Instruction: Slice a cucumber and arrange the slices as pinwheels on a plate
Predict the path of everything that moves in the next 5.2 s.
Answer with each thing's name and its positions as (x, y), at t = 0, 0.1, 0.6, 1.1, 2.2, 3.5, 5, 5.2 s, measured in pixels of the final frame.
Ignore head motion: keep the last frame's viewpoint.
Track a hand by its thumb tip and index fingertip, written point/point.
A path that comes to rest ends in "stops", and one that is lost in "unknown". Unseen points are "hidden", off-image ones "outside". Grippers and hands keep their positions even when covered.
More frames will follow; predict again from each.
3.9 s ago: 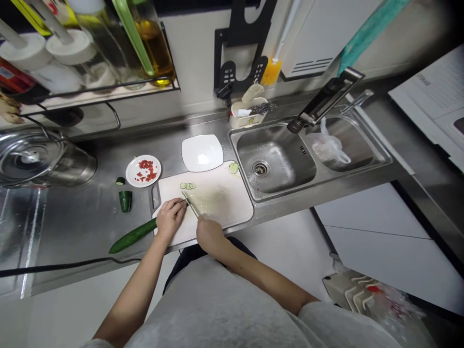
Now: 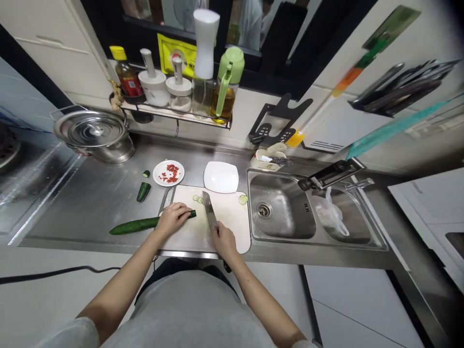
black-handled kitchen knife: (212, 218) (209, 221) (202, 225) (199, 225) (199, 225) (199, 223) (228, 234) (229, 234)
left hand: (190, 212)/(193, 211) (191, 214)/(194, 212) (190, 215)/(195, 212) (190, 215)/(196, 211) (191, 215)/(195, 213) (191, 215)/(195, 214) (207, 222)/(207, 220) (207, 221)/(208, 221)
right hand: (215, 227)/(214, 229) (212, 228)/(211, 230) (204, 234)/(204, 234) (203, 236)/(202, 236) (202, 239)/(200, 236) (201, 239)/(199, 236) (233, 238)/(231, 226) (234, 238)/(232, 225)

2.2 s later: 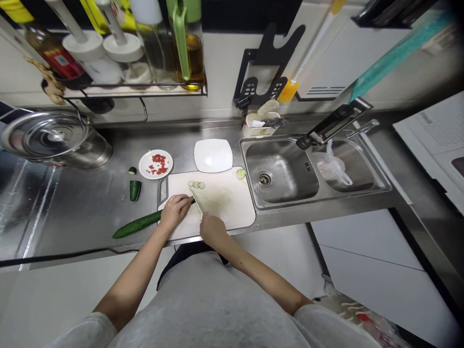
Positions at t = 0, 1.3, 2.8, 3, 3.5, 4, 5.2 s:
black-handled kitchen knife: (200, 210) (200, 208) (231, 212) (232, 211) (234, 210) (235, 208) (202, 212)
thin cucumber slice: hidden hidden (208, 206) (209, 205) (203, 187) stops
left hand: (190, 203)/(194, 199) (190, 202)/(194, 200) (208, 206)/(207, 204) (208, 204)/(208, 204) (200, 186)/(201, 186) (195, 182)/(195, 182) (190, 202)/(194, 200)
right hand: (206, 223)/(204, 221) (206, 222)/(204, 220) (237, 215)/(233, 203) (239, 215)/(234, 203) (241, 217)/(236, 205) (241, 213)/(237, 205) (207, 221)/(206, 219)

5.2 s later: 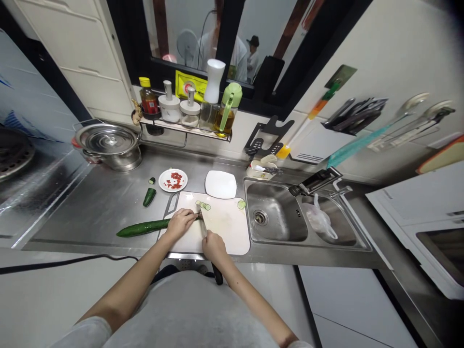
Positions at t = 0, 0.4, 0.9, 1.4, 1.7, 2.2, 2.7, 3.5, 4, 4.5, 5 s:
black-handled kitchen knife: (204, 228) (205, 233) (202, 228) (200, 222) (200, 219) (200, 218) (226, 224) (226, 231) (226, 228) (214, 220) (204, 225)
thin cucumber slice: hidden hidden hidden hidden hidden hidden (213, 215) (210, 206) stops
left hand: (195, 217)/(198, 217) (195, 217)/(198, 217) (196, 218)/(198, 217) (195, 218)/(198, 217) (195, 218)/(198, 217) (195, 216)/(197, 214) (209, 211)/(209, 207) (205, 208)/(207, 208) (197, 202)/(198, 202) (195, 215)/(196, 214) (196, 217)/(197, 216)
right hand: (208, 238)/(206, 236) (208, 242)/(206, 241) (206, 239)/(204, 237) (203, 235)/(201, 232) (202, 232)/(200, 230) (203, 230)/(201, 228) (230, 224)/(225, 215) (234, 235)/(230, 225) (232, 235)/(228, 226) (216, 227)/(214, 231) (207, 232)/(205, 233)

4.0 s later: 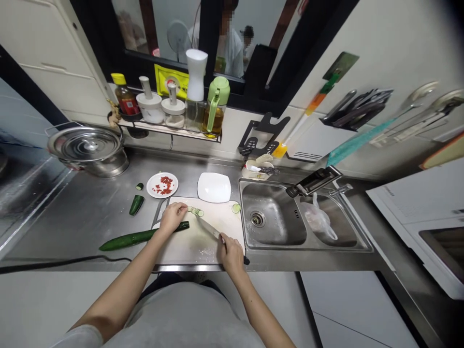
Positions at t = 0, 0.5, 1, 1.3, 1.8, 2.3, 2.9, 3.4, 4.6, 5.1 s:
black-handled kitchen knife: (218, 236) (205, 228) (194, 234) (193, 236) (192, 238) (191, 234) (189, 229) hidden (219, 245) (222, 242)
left hand: (187, 208)/(188, 208) (184, 223)/(186, 221) (185, 225)/(187, 224) (185, 225)/(187, 224) (185, 225)/(188, 225) (185, 225)/(187, 225) (185, 225)/(187, 224) (185, 225)/(187, 224) (202, 213)/(204, 213) (199, 211)/(200, 209)
right hand: (224, 243)/(221, 233) (207, 236)/(205, 239) (197, 242)/(196, 242) (196, 246)/(195, 245) (195, 251)/(194, 249) unknown

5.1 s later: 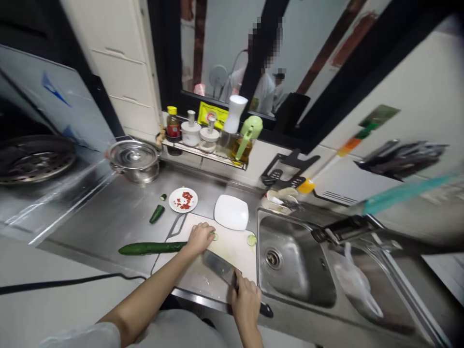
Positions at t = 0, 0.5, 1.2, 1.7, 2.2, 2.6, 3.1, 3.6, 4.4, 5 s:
long green cucumber: (156, 247) (163, 246) (138, 242) (131, 239) (128, 235) (130, 233) (126, 236) stops
black-handled kitchen knife: (231, 276) (233, 262) (236, 263) (236, 264) (239, 268) (240, 266) (238, 260) (238, 258) (238, 264) (239, 263)
left hand: (213, 235)/(214, 233) (169, 254)/(176, 241) (151, 238)/(152, 228) (145, 231)/(144, 222) (144, 226)/(142, 217) (147, 224)/(140, 213) (200, 242)/(202, 234) (203, 239)/(202, 230) (212, 239)/(213, 238) (204, 241)/(204, 239)
right hand: (238, 287)/(235, 270) (236, 269)/(238, 262) (237, 270)/(240, 265) (237, 269)/(240, 265) (241, 270)/(242, 266) (241, 268)/(243, 265) (239, 262)/(239, 260) (242, 263)/(240, 259) (240, 272)/(239, 265) (241, 271)/(238, 269)

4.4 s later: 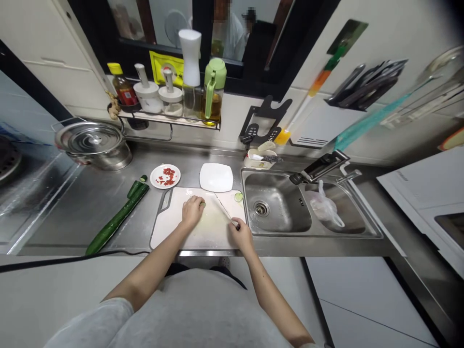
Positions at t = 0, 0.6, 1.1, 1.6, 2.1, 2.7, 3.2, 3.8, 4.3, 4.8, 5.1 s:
black-handled kitchen knife: (230, 217) (230, 217) (213, 231) (209, 233) (207, 232) (211, 235) (233, 234) (232, 230) (232, 230) (231, 229) (224, 232)
thin cucumber slice: hidden (197, 208) (189, 216) (187, 216) (189, 216) (189, 217) (184, 213) (177, 210) stops
thin cucumber slice: hidden hidden hidden hidden hidden hidden hidden hidden (201, 204) (199, 207) (191, 218)
left hand: (203, 204)/(204, 203) (195, 207)/(196, 206) (185, 216)/(187, 214) (187, 217)/(187, 214) (187, 217)/(186, 214) (186, 217)/(187, 215) (180, 213)/(183, 211) (199, 205)/(199, 202) (199, 205)/(200, 204) (196, 208)/(197, 206) (187, 219)/(189, 216)
right hand: (232, 223)/(231, 219) (233, 222)/(231, 221) (219, 234)/(220, 236) (215, 238)/(215, 238) (215, 237)/(213, 237) (221, 242)/(218, 241) (235, 236)/(235, 237) (234, 234)/(236, 236) (235, 234)/(236, 236) (233, 233)/(234, 235) (227, 236)/(228, 237)

